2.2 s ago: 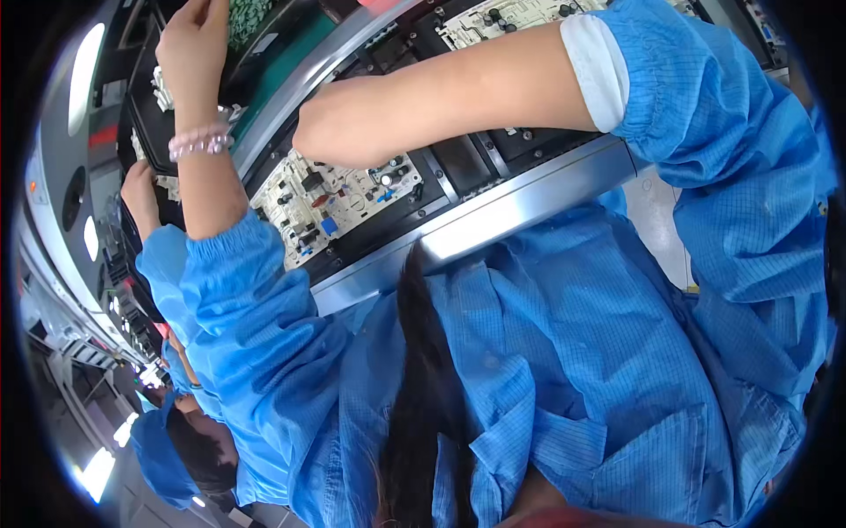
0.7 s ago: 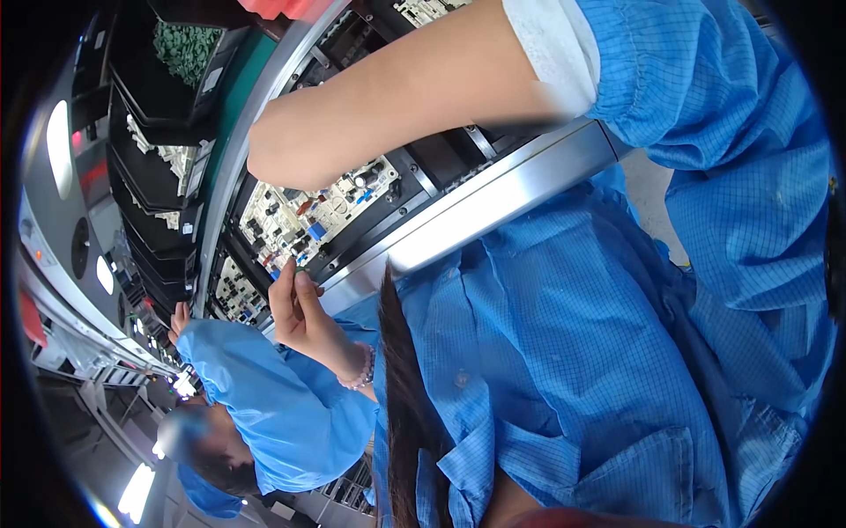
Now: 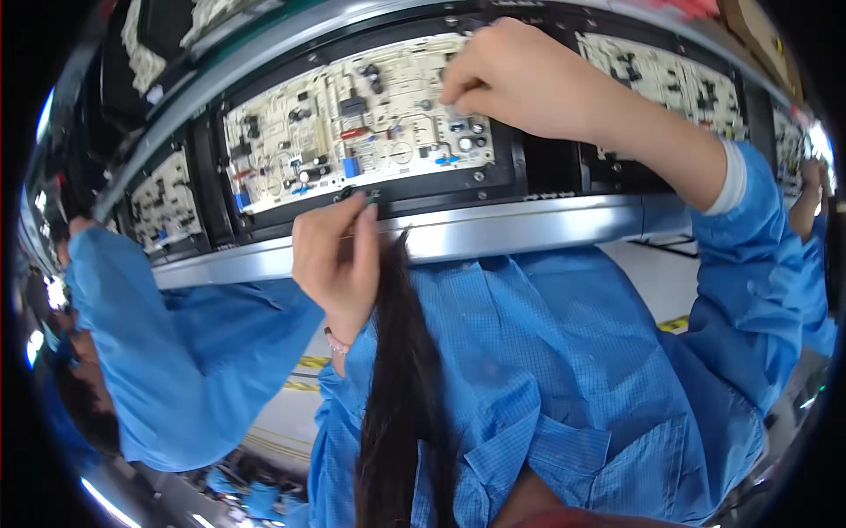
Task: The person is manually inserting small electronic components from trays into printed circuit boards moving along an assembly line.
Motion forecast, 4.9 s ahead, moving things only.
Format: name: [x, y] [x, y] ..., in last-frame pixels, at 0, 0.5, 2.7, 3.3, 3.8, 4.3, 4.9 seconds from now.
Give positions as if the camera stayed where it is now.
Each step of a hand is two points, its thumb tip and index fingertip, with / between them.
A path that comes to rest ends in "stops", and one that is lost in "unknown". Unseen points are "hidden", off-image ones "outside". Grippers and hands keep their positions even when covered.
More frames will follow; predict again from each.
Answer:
yellow transformer: hidden hidden hidden hidden outside [452, 94] [464, 76]
small green component: [369, 199] [384, 206] [336, 130] [362, 137] hidden hidden hidden
left hand: [363, 212]/[354, 200] [376, 224]/[370, 208] [336, 151]/[339, 146] [352, 152]/[347, 143] [190, 34]/[192, 27] [198, 28]/[193, 26] [154, 62]/[151, 53]

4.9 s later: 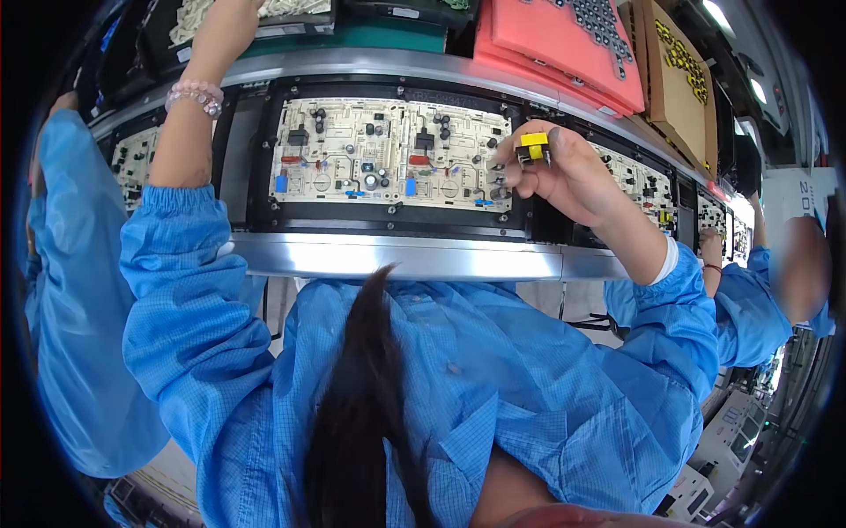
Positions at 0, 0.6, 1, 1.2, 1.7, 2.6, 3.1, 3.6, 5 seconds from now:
yellow transformer: [533, 148] [500, 153] [498, 165] [482, 171] stops
white plastic connector: hidden [263, 79] [262, 85] [257, 103] [258, 118] [279, 119] [272, 120] [284, 95] hidden
left hand: [255, 0]/outside [265, 91]/[263, 69] [260, 97]/[262, 71] [263, 109]/[251, 103] [254, 121]/[253, 111] [272, 116]/[261, 117] [265, 114]/[253, 116] [278, 93]/[268, 88] [367, 6]/outside
right hand: [561, 126]/[509, 137] [513, 152]/[483, 131] [504, 187]/[490, 147] [488, 188]/[477, 160] [495, 185]/[480, 160] [565, 30]/[574, 11] unknown

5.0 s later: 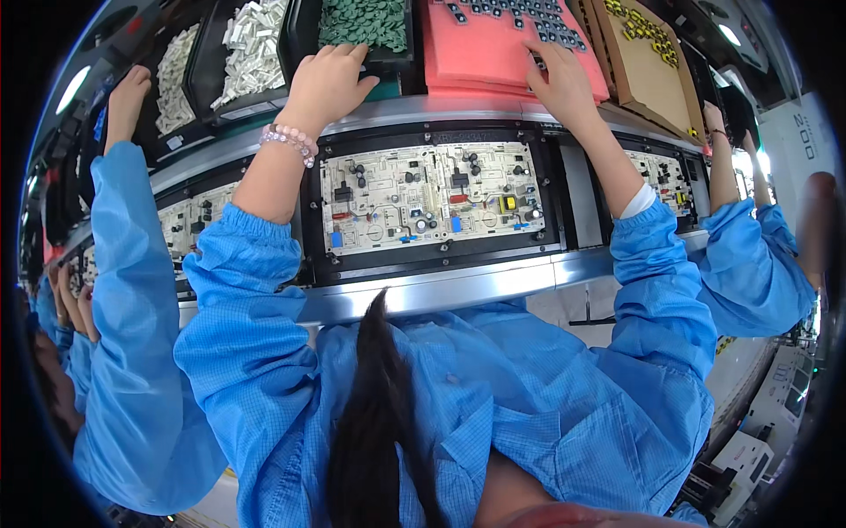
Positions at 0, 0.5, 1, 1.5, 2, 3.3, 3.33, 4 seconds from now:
small green component: hidden hidden [344, 72] [309, 217] [275, 236] [287, 240] [288, 240] [332, 180]
left hand: [369, 79]/[363, 45] [366, 75]/[357, 50] [338, 89]/[338, 81] [295, 228]/[307, 213] [265, 247]/[274, 227] [276, 246]/[287, 228] [277, 246]/[287, 229] [323, 183]/[321, 177]
right hand: [532, 64]/[528, 41] [521, 52]/[523, 37] [487, 141]/[475, 119] [422, 189]/[413, 187] [394, 187]/[391, 187] [399, 190]/[398, 188] [403, 195]/[401, 192] [423, 194]/[417, 193]

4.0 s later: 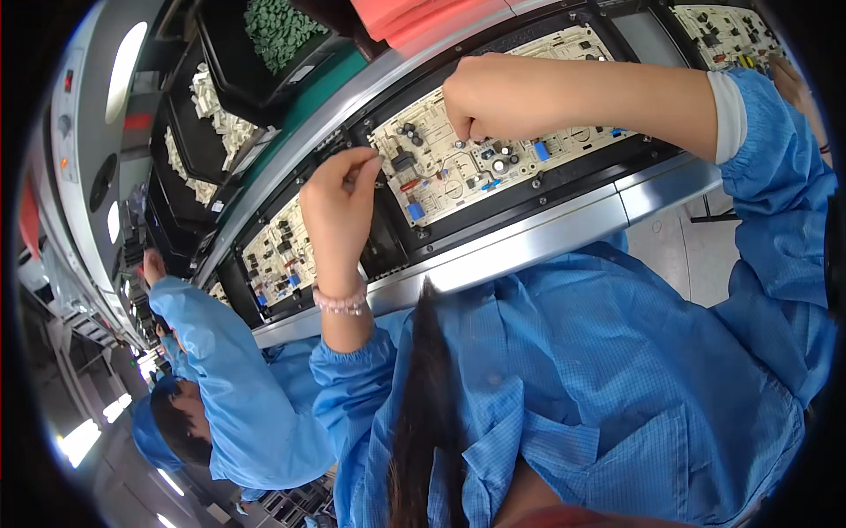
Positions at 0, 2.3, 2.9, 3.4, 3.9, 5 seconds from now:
yellow transformer: hidden hidden [443, 147] [438, 179] [445, 167] [445, 174]
left hand: [371, 163]/[367, 157] [423, 200]/[415, 181] [239, 130]/[234, 123] [230, 135]/[224, 128] [220, 173]/[217, 160] [266, 271]/[253, 258]

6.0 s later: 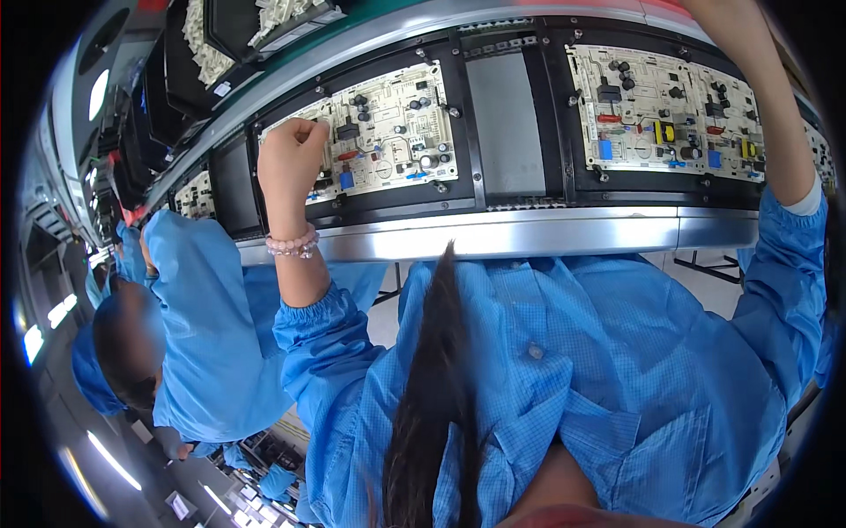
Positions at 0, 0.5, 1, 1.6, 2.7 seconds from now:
small black and silver component: hidden [446, 65] [419, 104] hidden hidden
left hand: [324, 124]/[316, 133] [330, 122]/[317, 132] outside outside outside

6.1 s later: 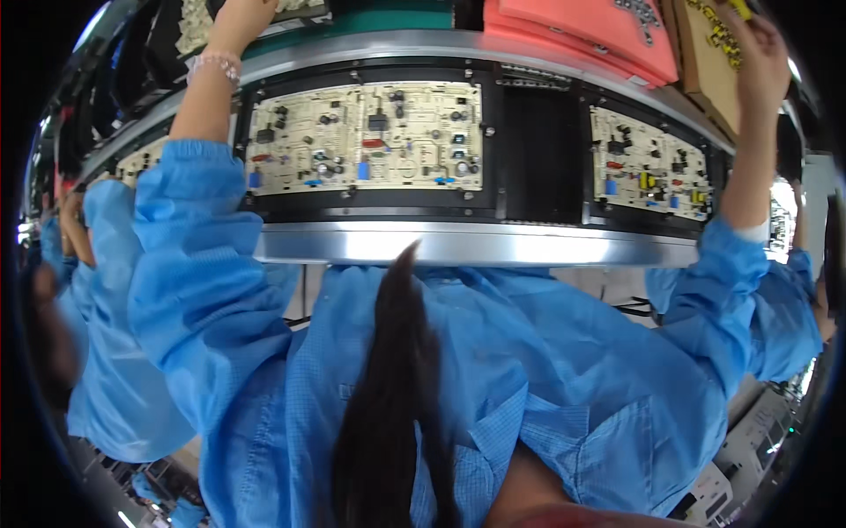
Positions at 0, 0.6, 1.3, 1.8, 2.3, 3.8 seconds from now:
yellow transformer: [740, 9] [490, 148] [439, 152] stops
white plastic connector: hidden hidden [265, 108] [257, 123] [251, 137] hidden
left hand: outside [273, 1]/[264, 3] [254, 118]/[254, 104] [261, 130]/[260, 118] [244, 144]/[238, 146] [234, 124]/[235, 120]
right hand: outside/[738, 10] [502, 165]/[472, 132] [443, 166]/[448, 144] [447, 167]/[452, 146] outside unknown

